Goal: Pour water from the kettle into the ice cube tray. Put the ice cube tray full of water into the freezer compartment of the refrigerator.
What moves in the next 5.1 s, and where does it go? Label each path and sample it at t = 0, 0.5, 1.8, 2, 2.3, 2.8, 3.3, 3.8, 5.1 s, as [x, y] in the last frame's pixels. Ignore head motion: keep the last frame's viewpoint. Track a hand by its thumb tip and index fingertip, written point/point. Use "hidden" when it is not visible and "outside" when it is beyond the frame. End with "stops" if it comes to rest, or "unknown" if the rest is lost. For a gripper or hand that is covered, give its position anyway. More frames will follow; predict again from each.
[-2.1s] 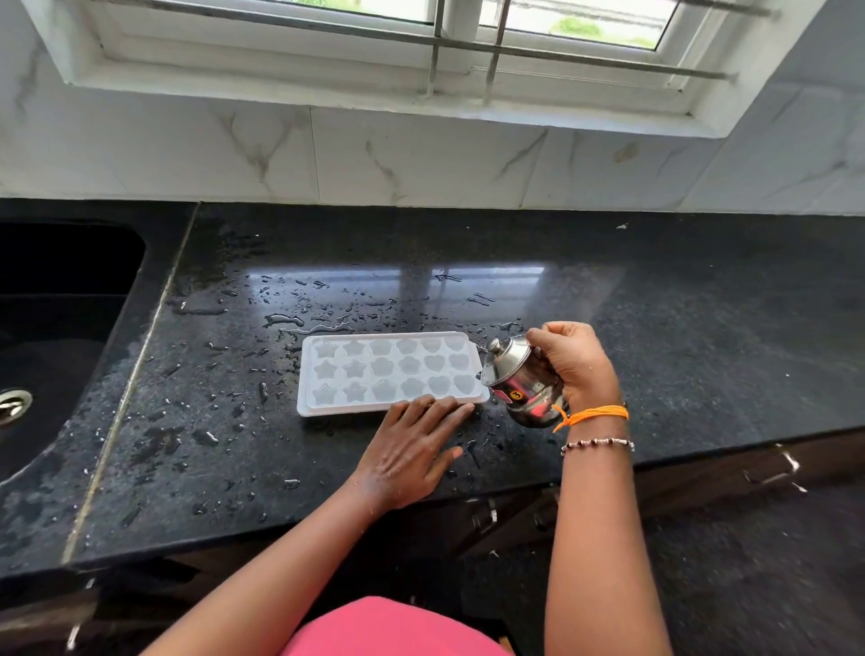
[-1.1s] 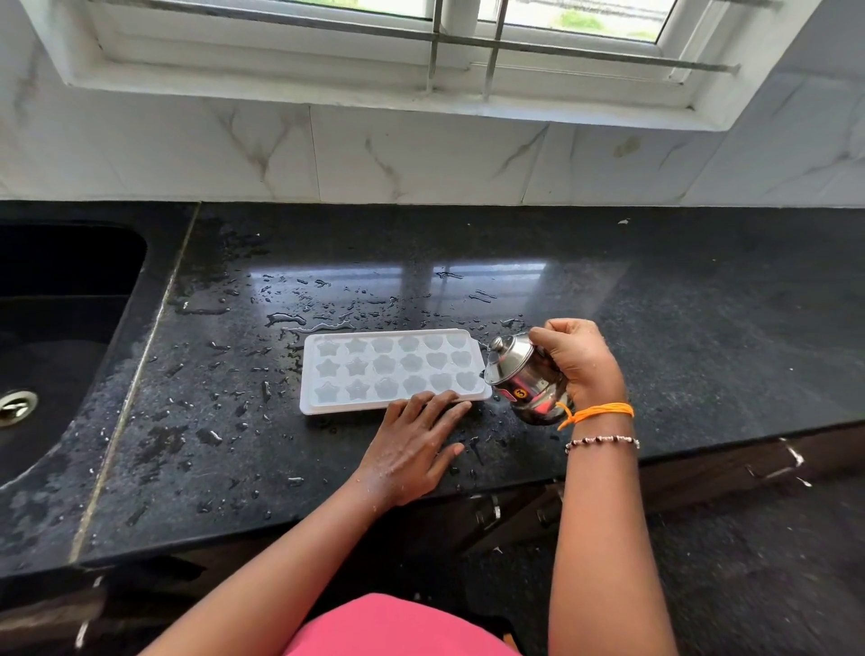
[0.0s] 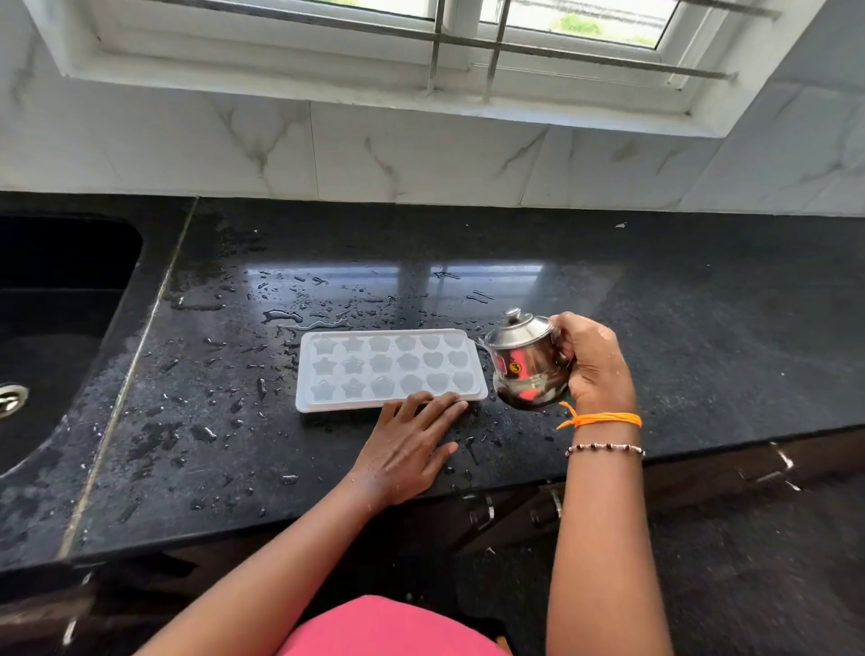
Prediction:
small steel kettle: [527, 360] [519, 335] [516, 344] stops
white ice cube tray: [389, 369] [389, 369] [389, 369] [389, 369] [389, 369] [392, 368] [391, 367] [383, 370] [284, 634]
left hand: [453, 441]/[456, 400] [451, 442]/[456, 401] [452, 447]/[457, 408] [451, 445]/[458, 406] [394, 393]/[393, 358] [291, 390]/[272, 364] [301, 398]/[320, 365] [287, 413]/[301, 368] outside
right hand: [547, 320]/[544, 324] [539, 316]/[535, 323] [531, 357]/[525, 358] [554, 368]/[548, 373] [507, 387]/[506, 390] [479, 392]/[477, 379] [479, 396]/[475, 377] [473, 394]/[466, 372] [388, 500]/[363, 487]

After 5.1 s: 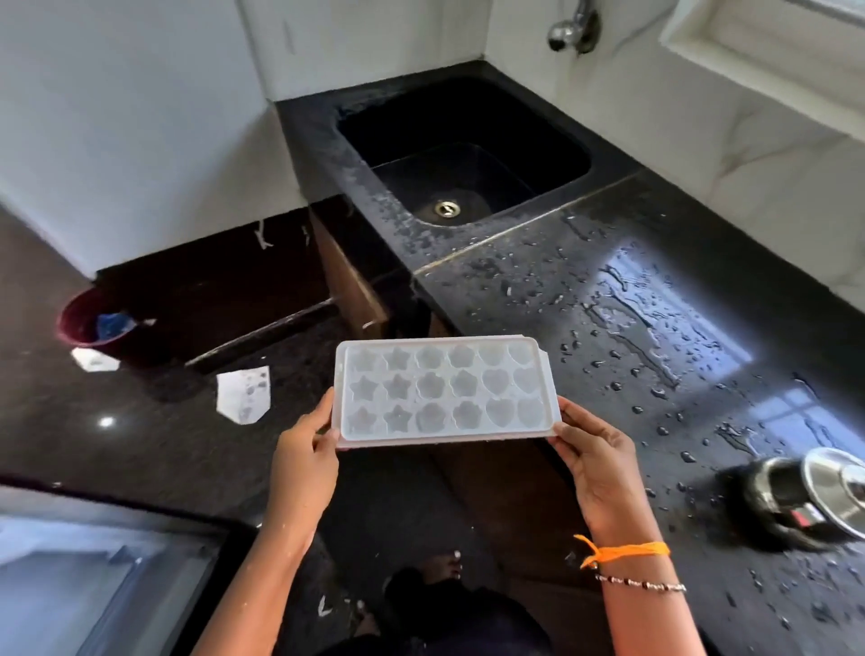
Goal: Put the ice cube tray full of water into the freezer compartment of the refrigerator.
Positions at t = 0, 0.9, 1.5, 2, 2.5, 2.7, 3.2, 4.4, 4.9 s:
white ice cube tray: [445, 391] [199, 592] outside outside hidden hidden hidden hidden hidden
left hand: [331, 427]/[334, 382] outside outside unknown
right hand: [551, 427]/[548, 399] [332, 496]/[309, 482] outside outside outside unknown

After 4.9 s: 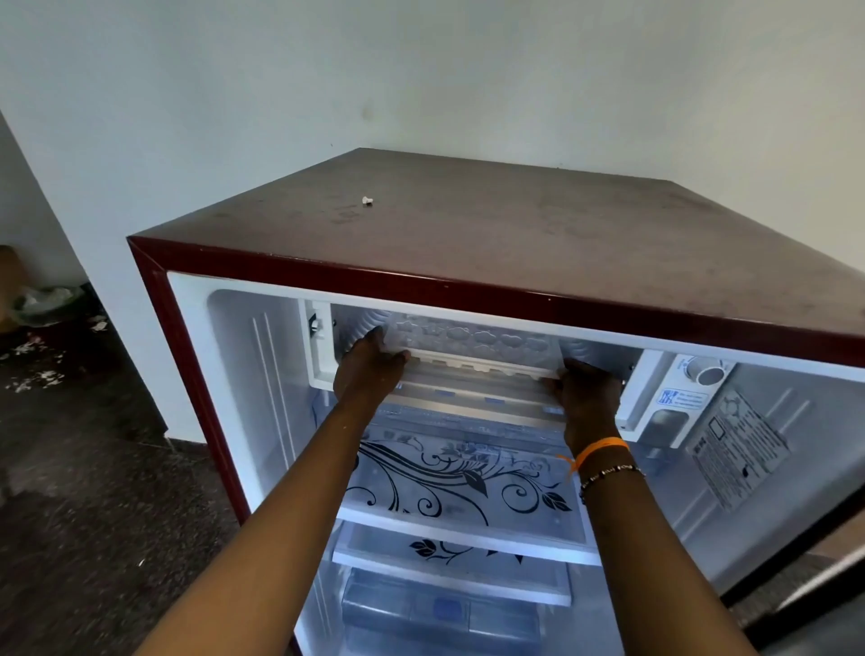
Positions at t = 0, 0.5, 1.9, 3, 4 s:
maroon refrigerator door: [824, 625] [824, 625] [824, 625] outside [563, 498]
left hand: [405, 349]/[387, 328] [404, 442]/[413, 422] unknown
right hand: [553, 375]/[547, 363] [558, 446]/[556, 424] unknown

